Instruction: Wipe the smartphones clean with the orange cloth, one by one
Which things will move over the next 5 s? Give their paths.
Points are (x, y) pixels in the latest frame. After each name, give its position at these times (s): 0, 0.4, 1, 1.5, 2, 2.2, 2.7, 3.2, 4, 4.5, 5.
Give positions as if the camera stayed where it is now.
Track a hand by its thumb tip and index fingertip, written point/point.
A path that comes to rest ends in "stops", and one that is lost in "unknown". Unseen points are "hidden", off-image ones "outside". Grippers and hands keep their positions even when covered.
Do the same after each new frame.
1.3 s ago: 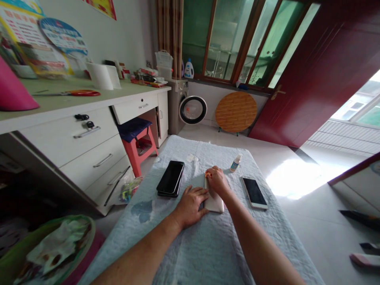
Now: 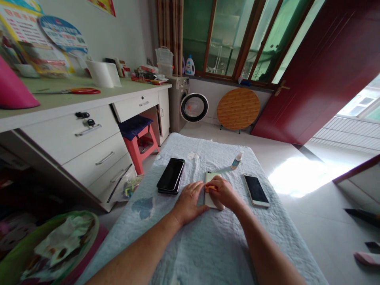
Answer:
orange cloth: (210, 188) (210, 178) (211, 203) (216, 192) (214, 193) (213, 196) (211, 188) (218, 176) (214, 200) (218, 176) (223, 186)
right hand: (210, 189)/(205, 190) (211, 178)/(206, 177) (210, 207)/(206, 210) (216, 194)/(210, 192) (215, 196)/(209, 193) (214, 200)/(207, 199) (211, 188)/(207, 187) (218, 177)/(215, 176) (215, 204)/(210, 201) (217, 175)/(214, 175) (223, 189)/(219, 187)

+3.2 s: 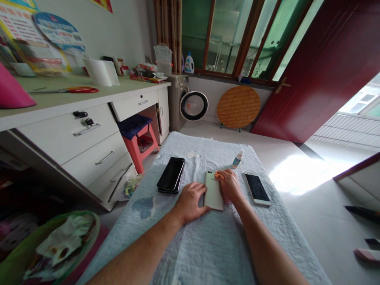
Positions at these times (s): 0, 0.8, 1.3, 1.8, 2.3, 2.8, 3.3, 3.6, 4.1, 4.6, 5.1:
orange cloth: (218, 175) (215, 199) (218, 174) (223, 185) (223, 206) (210, 205) (209, 194) (211, 190) (217, 174) (207, 176) (206, 197)
left hand: (210, 210)/(211, 190) (213, 210)/(210, 190) (210, 209)/(211, 190) (211, 210)/(210, 188) (212, 210)/(209, 189) (211, 210)/(210, 190) (212, 207)/(210, 188) (212, 208)/(210, 188) (212, 208)/(211, 190) (212, 207)/(205, 177) (211, 208)/(203, 176)
right hand: (219, 176)/(215, 175) (216, 203)/(210, 200) (218, 174)/(215, 174) (223, 187)/(220, 185) (228, 210)/(223, 207) (211, 207)/(208, 207) (209, 196)/(203, 194) (211, 191)/(208, 191) (218, 172)/(215, 173) (207, 176)/(204, 177) (205, 198)/(202, 200)

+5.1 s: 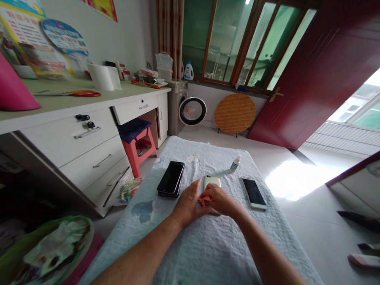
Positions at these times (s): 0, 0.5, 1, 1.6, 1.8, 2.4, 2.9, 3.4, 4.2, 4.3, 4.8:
orange cloth: (205, 201) (207, 176) (222, 184) (221, 210) (215, 210) (215, 183) (215, 192) (224, 217) (233, 190) (235, 191) (234, 194)
left hand: (210, 211)/(203, 180) (210, 211)/(209, 194) (210, 210)/(210, 193) (211, 212)/(210, 194) (209, 215)/(209, 194) (210, 213)/(210, 193) (213, 216)/(212, 194) stops
right hand: (204, 201)/(201, 204) (208, 176)/(205, 176) (221, 183)/(220, 183) (221, 209)/(218, 208) (213, 210)/(211, 209) (215, 182)/(214, 182) (216, 191)/(213, 190) (222, 217)/(216, 215) (231, 190)/(231, 187) (233, 191)/(232, 190) (231, 193)/(232, 192)

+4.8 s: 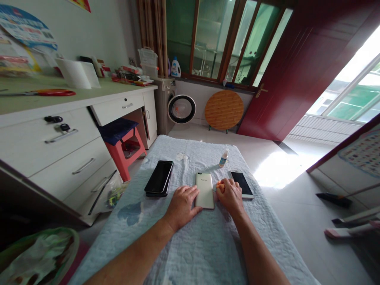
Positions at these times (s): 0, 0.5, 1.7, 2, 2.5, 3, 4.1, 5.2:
white and pale gold smartphone: (204, 191) (204, 191) (200, 182) (193, 183) (196, 187) (200, 183) (216, 179) (242, 183)
left hand: (201, 209)/(201, 192) (199, 198)/(197, 187) (200, 191)/(205, 189) (199, 192)/(197, 188) (189, 193)/(191, 182) (197, 190)/(196, 185) (207, 202)/(207, 188) (199, 196)/(199, 187)
right hand: (220, 187)/(221, 186) (217, 186)/(216, 183) (201, 196)/(200, 184) (198, 205)/(194, 188) (220, 188)/(218, 185) (219, 186)/(218, 185) (211, 190)/(224, 172) (237, 186)/(246, 180)

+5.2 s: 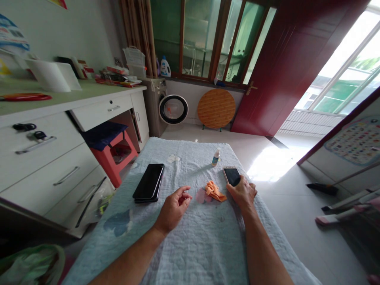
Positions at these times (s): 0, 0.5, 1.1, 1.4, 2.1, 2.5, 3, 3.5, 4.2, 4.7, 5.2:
orange cloth: (214, 192) (214, 192) (214, 192) (214, 192) (214, 192) (214, 192) (203, 190) (208, 187) (213, 188) (206, 189) (200, 188)
black smartphone: (149, 181) (149, 181) (149, 181) (149, 181) (151, 180) (151, 180) (155, 175) (191, 198) (189, 200) (191, 203) (194, 200)
left hand: (191, 198)/(192, 188) (191, 198)/(191, 188) (185, 196)/(189, 186) (173, 186)/(177, 175) (157, 183)/(147, 173) (156, 181)/(146, 171) (162, 180)/(150, 163) (194, 207)/(189, 185) (192, 220)/(192, 192) (189, 226)/(196, 193) (195, 220)/(195, 199)
right hand: (230, 184)/(239, 178) (228, 185)/(240, 175) (228, 178)/(237, 169) (212, 184)/(213, 175) (208, 188)/(209, 182) (205, 190)/(207, 182) (206, 192)/(205, 184) (210, 189)/(207, 180) (211, 187)/(208, 186) (203, 189)/(203, 186) (202, 187)/(198, 187)

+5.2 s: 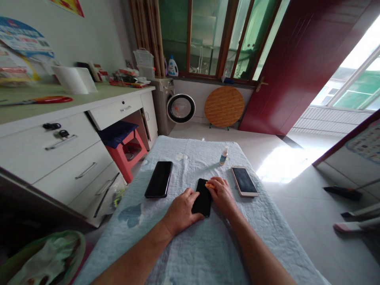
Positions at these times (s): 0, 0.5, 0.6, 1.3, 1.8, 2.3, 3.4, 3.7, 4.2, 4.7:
orange cloth: (209, 185) (209, 189) (208, 192) (205, 193) (208, 188) (206, 195) (208, 177) (199, 177) (205, 177) (202, 178)
right hand: (209, 186)/(206, 185) (209, 190)/(204, 190) (208, 193)/(204, 193) (205, 194)/(202, 191) (207, 187)/(205, 187) (206, 197)/(203, 195) (210, 178)/(205, 180) (201, 177)/(197, 179) (208, 177)/(203, 179) (204, 179)/(199, 180)

